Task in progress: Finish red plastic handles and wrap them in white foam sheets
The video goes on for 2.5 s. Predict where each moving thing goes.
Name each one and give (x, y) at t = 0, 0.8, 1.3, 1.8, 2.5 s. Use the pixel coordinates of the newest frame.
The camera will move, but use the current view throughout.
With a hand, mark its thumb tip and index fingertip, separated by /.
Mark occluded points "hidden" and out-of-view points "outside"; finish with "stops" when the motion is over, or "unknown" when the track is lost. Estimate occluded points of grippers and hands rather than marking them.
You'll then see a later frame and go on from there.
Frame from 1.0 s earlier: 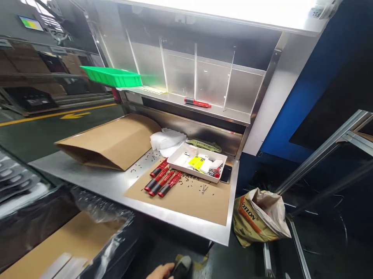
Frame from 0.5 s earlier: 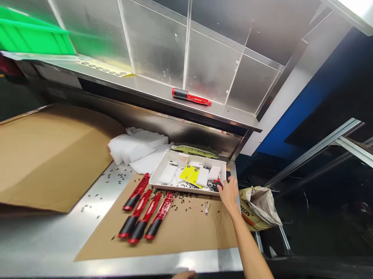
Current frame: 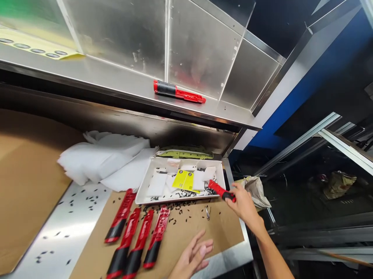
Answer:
red plastic handle with black grip: (221, 191) (188, 225) (186, 231) (191, 212) hidden
left hand: (200, 244)/(207, 231) (206, 224)/(196, 214) (215, 224)/(198, 218) (202, 208)/(193, 201) unknown
right hand: (228, 199)/(227, 195) (216, 222)/(213, 225) (217, 218)/(215, 220) (225, 209)/(223, 215) (225, 207)/(219, 207)

